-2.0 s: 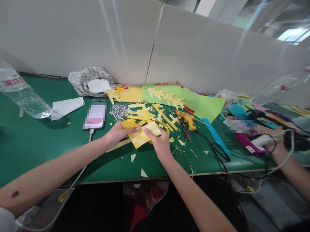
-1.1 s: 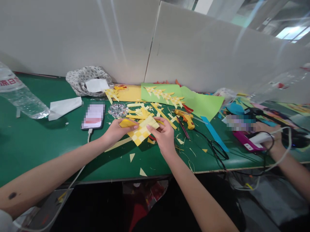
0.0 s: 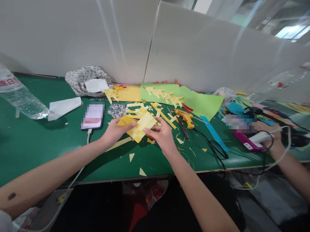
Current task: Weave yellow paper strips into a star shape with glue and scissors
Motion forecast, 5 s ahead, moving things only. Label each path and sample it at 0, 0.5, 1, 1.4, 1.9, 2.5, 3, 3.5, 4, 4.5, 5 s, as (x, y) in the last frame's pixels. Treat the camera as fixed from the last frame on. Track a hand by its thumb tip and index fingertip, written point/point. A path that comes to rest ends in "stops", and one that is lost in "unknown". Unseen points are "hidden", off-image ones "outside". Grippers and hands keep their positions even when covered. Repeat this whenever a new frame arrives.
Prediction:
woven yellow paper strips: (139, 127) (138, 124) (138, 127) (137, 127) (137, 128) (137, 127) (134, 120) (135, 124) (139, 122) stops
left hand: (136, 124)/(135, 121) (139, 127)/(138, 121) (138, 129)/(138, 124) (137, 129)/(137, 125) (138, 128)/(138, 124) (137, 127)/(136, 124) (132, 120)/(130, 117) (136, 124)/(134, 122) (140, 131)/(139, 124) (140, 131)/(138, 125) (141, 132)/(140, 128)
right hand: (145, 129)/(152, 118) (146, 127)/(154, 117) (147, 126)/(155, 117) (146, 129)/(153, 118) (147, 128)/(153, 118) (148, 128)/(157, 115) (148, 124)/(157, 117) (138, 129)/(139, 131) (145, 125)/(146, 129) (144, 127)/(145, 128) (143, 128)/(145, 128)

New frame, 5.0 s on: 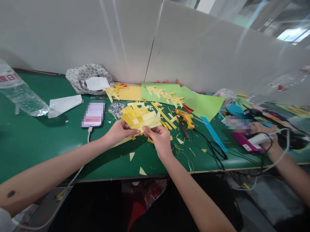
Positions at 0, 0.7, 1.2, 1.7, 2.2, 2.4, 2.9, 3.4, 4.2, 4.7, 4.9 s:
woven yellow paper strips: (140, 121) (140, 123) (140, 131) (141, 132) (140, 132) (139, 128) (138, 126) (140, 131) (145, 128) stops
left hand: (142, 131)/(141, 127) (139, 128)/(138, 121) (141, 128)/(140, 125) (141, 129)/(141, 124) (141, 129)/(138, 125) (137, 125)/(134, 120) (138, 124)/(134, 118) (140, 126)/(138, 122) (139, 129)/(140, 124) stops
right hand: (144, 128)/(147, 127) (142, 129)/(143, 126) (145, 127)/(145, 126) (144, 128)/(145, 129) (150, 125)/(154, 120) (159, 119)/(163, 115) (143, 129)/(143, 128) (144, 128)/(144, 127) (147, 126)/(149, 123) (145, 128)/(147, 123) (144, 129)/(147, 122)

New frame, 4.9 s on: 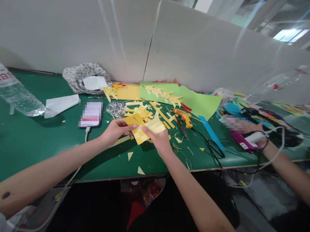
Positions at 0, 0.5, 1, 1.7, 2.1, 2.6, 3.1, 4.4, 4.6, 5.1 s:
woven yellow paper strips: (143, 128) (144, 126) (145, 129) (141, 132) (141, 133) (140, 132) (139, 131) (138, 134) (138, 134) (138, 131)
left hand: (137, 126)/(137, 124) (136, 127)/(133, 128) (138, 130)/(138, 125) (139, 129)/(138, 125) (139, 129)/(137, 128) (139, 130)/(137, 124) (138, 127)/(136, 127) (140, 132)/(133, 128) stops
right hand: (142, 128)/(145, 122) (143, 127)/(147, 117) (143, 127)/(146, 121) (143, 127)/(143, 126) (144, 126)/(146, 128) (143, 128)/(144, 124) (143, 128)/(143, 123) (142, 130)/(144, 124) (142, 130)/(144, 124) (148, 126)/(150, 121)

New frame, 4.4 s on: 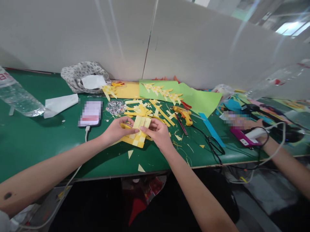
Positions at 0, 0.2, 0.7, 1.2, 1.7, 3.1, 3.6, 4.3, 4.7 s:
red-handled scissors: hidden hidden (152, 133) (153, 122) (151, 120) hidden hidden hidden hidden
right hand: (141, 128)/(144, 122) (142, 128)/(144, 122) (148, 123)/(150, 119) (157, 121)/(154, 121) (142, 129)/(147, 120) (141, 128)/(148, 116) stops

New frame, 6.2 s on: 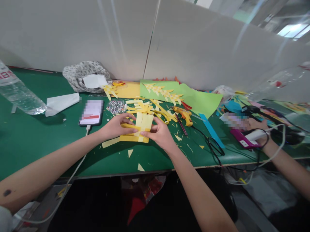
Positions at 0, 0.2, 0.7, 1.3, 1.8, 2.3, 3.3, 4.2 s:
woven yellow paper strips: (139, 130) (145, 121) (144, 121) (143, 121) (144, 122) (140, 127) stops
left hand: (137, 131)/(135, 120) (137, 128)/(133, 112) (137, 129)/(134, 116) (137, 129)/(136, 119) (138, 131)/(138, 119) unknown
right hand: (142, 133)/(146, 118) (147, 126)/(153, 114) (146, 126)/(153, 116) (145, 126)/(152, 114) (143, 128)/(149, 116) (142, 131)/(147, 117) (144, 129)/(151, 116) (145, 127)/(151, 116)

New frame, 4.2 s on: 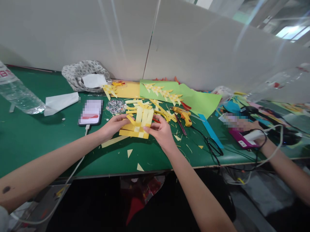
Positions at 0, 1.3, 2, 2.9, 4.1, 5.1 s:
woven yellow paper strips: (139, 125) (139, 132) (138, 131) (137, 132) (141, 131) (140, 124)
left hand: (132, 120)/(134, 120) (136, 128)/(136, 128) (137, 128)/(136, 127) (137, 128)/(135, 128) (137, 128)/(136, 125) (136, 125)/(133, 116)
right hand: (144, 127)/(150, 116) (139, 132)/(145, 118) (139, 131)/(145, 118) (139, 131)/(143, 120) (141, 129)/(148, 117) (144, 130)/(146, 126)

